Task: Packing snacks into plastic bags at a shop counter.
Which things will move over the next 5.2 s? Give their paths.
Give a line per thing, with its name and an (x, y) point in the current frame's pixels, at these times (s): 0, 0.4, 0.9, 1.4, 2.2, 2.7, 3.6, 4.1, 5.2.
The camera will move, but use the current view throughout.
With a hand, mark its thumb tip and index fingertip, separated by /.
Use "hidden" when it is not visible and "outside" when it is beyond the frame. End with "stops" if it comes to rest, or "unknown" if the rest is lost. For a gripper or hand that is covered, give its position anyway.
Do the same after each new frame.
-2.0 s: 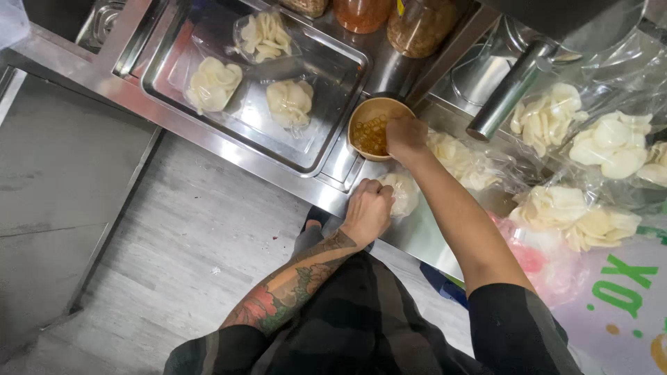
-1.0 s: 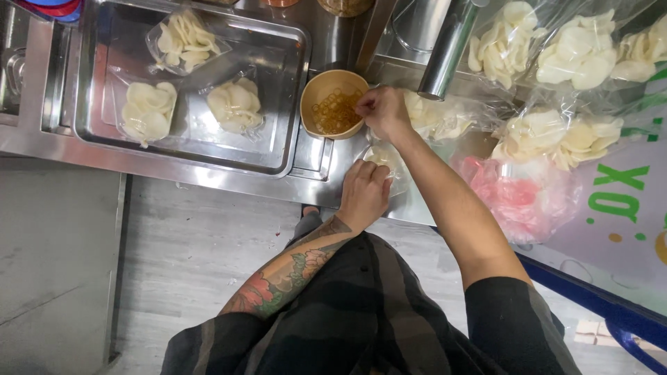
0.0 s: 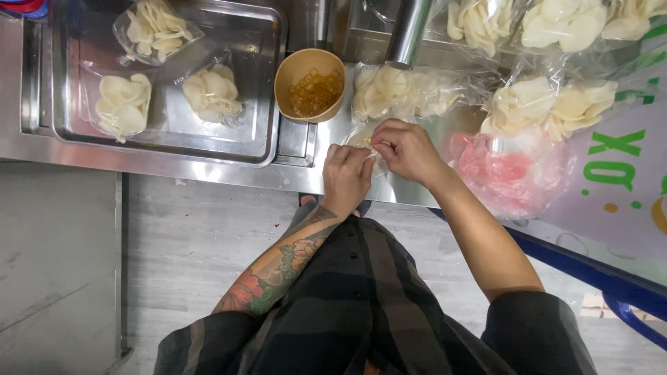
clear bag of white chips: (366, 147) (372, 150) (382, 154) (393, 160) (402, 163) (422, 167) (306, 189) (197, 180) outside
thin yellow rubber band: (373, 147) (374, 154) (374, 152) (371, 149) (366, 170) (387, 186) (292, 220) hidden hidden
left hand: (370, 160)/(370, 153) (371, 160)/(374, 146) (365, 160)/(368, 152) (363, 153)/(362, 144) (361, 154)/(358, 144) (359, 157)/(355, 150) (290, 188)/(280, 176) (254, 189)/(237, 180) (201, 266)/(192, 254)
right hand: (379, 147)/(376, 145) (378, 156)/(376, 150) (382, 154)/(377, 152) (381, 160)/(380, 157) (367, 197)/(374, 198) (397, 204)/(390, 209) (293, 261)/(285, 261) (300, 235)/(270, 251) (290, 216)/(277, 203)

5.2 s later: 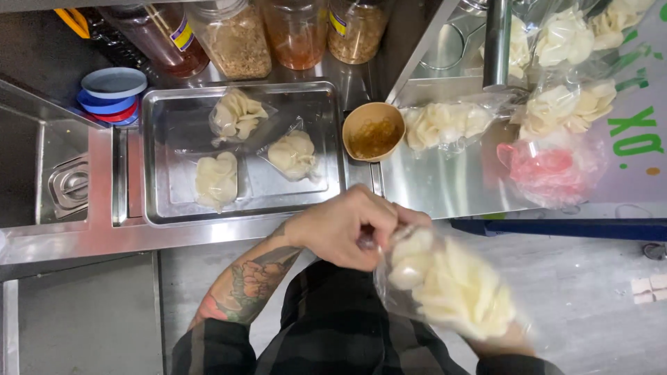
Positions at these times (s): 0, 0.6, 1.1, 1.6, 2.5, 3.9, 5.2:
clear bag of white chips: (450, 283) (381, 226) (363, 199) (262, 140) (191, 152) (246, 144) (246, 144)
clear bag of white chips: (425, 127) (425, 127) (425, 127) (425, 127) (453, 146) (428, 170) (427, 177)
thin yellow rubber band: hidden (358, 210) (348, 200) hidden hidden hidden hidden
left hand: (381, 248)/(373, 239) (356, 217)/(355, 213) (349, 201)/(344, 203) (237, 191)/(234, 196) (166, 173)/(169, 198) (437, 196)/(423, 136) (432, 180)/(432, 179)
right hand: (395, 222)/(377, 216) (371, 211)/(368, 212) (361, 230)/(352, 204) (397, 188)/(398, 167) (478, 165)/(478, 163) (472, 184)/(466, 181) (480, 186)/(472, 171)

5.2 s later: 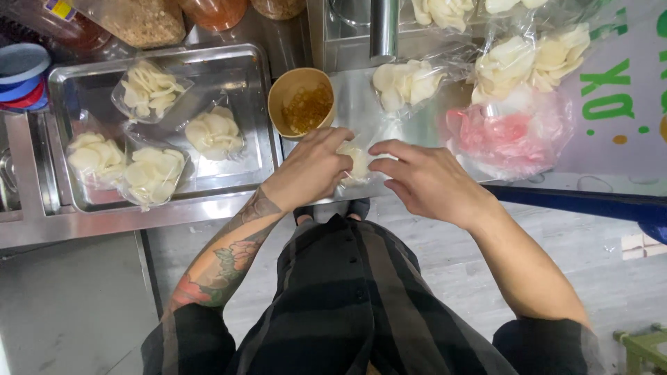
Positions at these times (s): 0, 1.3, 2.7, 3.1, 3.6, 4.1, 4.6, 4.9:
clear bag of white chips: (353, 165) (372, 157) (370, 166) (363, 168) (392, 172) (377, 151) (355, 171) (376, 179)
left hand: (345, 175)/(346, 172) (351, 178)/(350, 169) (361, 171)/(344, 171) (340, 206)/(321, 115) (396, 159)/(393, 144) (330, 98)/(346, 121) (299, 107)/(314, 128) (339, 125)/(358, 142)
right hand: (387, 185)/(373, 170) (412, 190)/(392, 180) (398, 192)/(384, 176) (409, 196)/(390, 187) (375, 188)/(370, 176) (388, 182)/(387, 159) (380, 216)/(424, 157) (374, 204)/(403, 153)

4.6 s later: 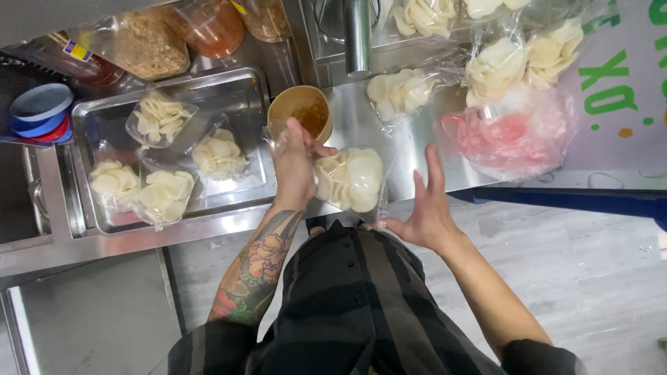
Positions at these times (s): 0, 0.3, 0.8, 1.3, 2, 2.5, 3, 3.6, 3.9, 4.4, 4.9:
clear bag of white chips: (349, 179) (366, 186) (370, 192) (377, 194) (352, 178) (380, 205) (369, 209) (354, 215) (354, 220) (345, 217) (359, 192)
left hand: (290, 122)/(306, 141) (323, 137)/(345, 151) (328, 152)/(358, 161) (341, 159)/(371, 158) (317, 149)/(342, 148) (372, 196)/(377, 181) (352, 193)/(348, 192) (362, 191)/(364, 185) (361, 194)/(365, 194) (338, 234)/(369, 188) (362, 199)/(359, 175)
right hand: (377, 222)/(413, 160) (370, 211)/(393, 158) (415, 172)/(384, 165) (380, 203)/(401, 155) (383, 187)/(409, 140) (381, 162)/(367, 167) (354, 185)/(357, 184) (366, 176)/(370, 176) (365, 194)/(353, 186) (371, 193)/(359, 187) (375, 184)/(379, 199)

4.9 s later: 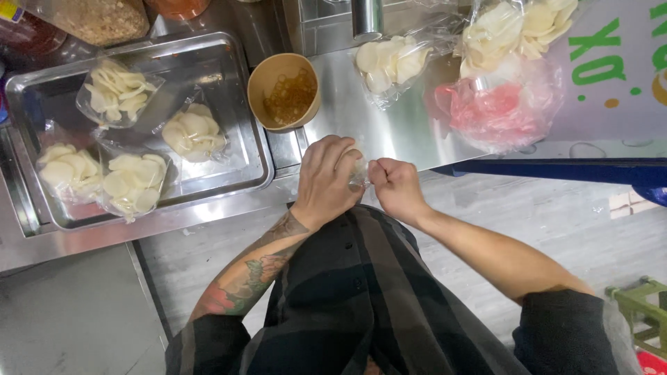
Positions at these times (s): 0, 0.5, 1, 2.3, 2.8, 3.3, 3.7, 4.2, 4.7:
clear bag of white chips: (355, 173) (355, 137) (358, 131) (352, 123) (346, 130) (336, 138) stops
left hand: (359, 180)/(358, 154) (359, 166)/(357, 133) (358, 145)/(354, 141) (343, 125)/(332, 133) (338, 126)/(332, 126) (339, 142)/(333, 138) (338, 144)/(332, 139) (339, 142)/(333, 137) (337, 138)/(332, 132)
right hand: (371, 163)/(375, 179) (372, 133)/(370, 151) (367, 141)/(370, 150) (348, 152)/(341, 152) (351, 150)/(351, 117) (305, 71)/(302, 72) (308, 82)/(304, 77) (307, 78)/(302, 75) (300, 62)/(290, 59)

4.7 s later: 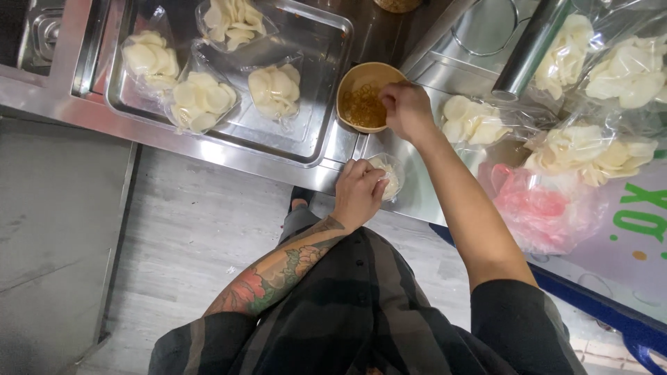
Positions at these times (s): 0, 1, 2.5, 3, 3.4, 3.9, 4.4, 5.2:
clear bag of white chips: (385, 177) (389, 186) (481, 272) (530, 308) (435, 217) (440, 271) (526, 289) (451, 278)
thin yellow rubber band: (379, 105) (388, 175) (508, 242) (470, 208) (446, 187) (447, 215) (437, 212) (420, 205)
left hand: (385, 181)/(384, 175) (384, 183)/(386, 170) (454, 265)/(463, 253) (456, 256)/(457, 260) (415, 205)/(413, 197) (418, 253)/(411, 246) (460, 252)/(450, 246) (415, 261)/(415, 252)
right hand: (388, 100)/(381, 93) (396, 177)/(394, 173) (529, 243)/(538, 258) (454, 246)/(432, 230) (472, 191)/(468, 208) (497, 171)/(455, 213) (420, 245)/(404, 229) (432, 208)/(421, 199)

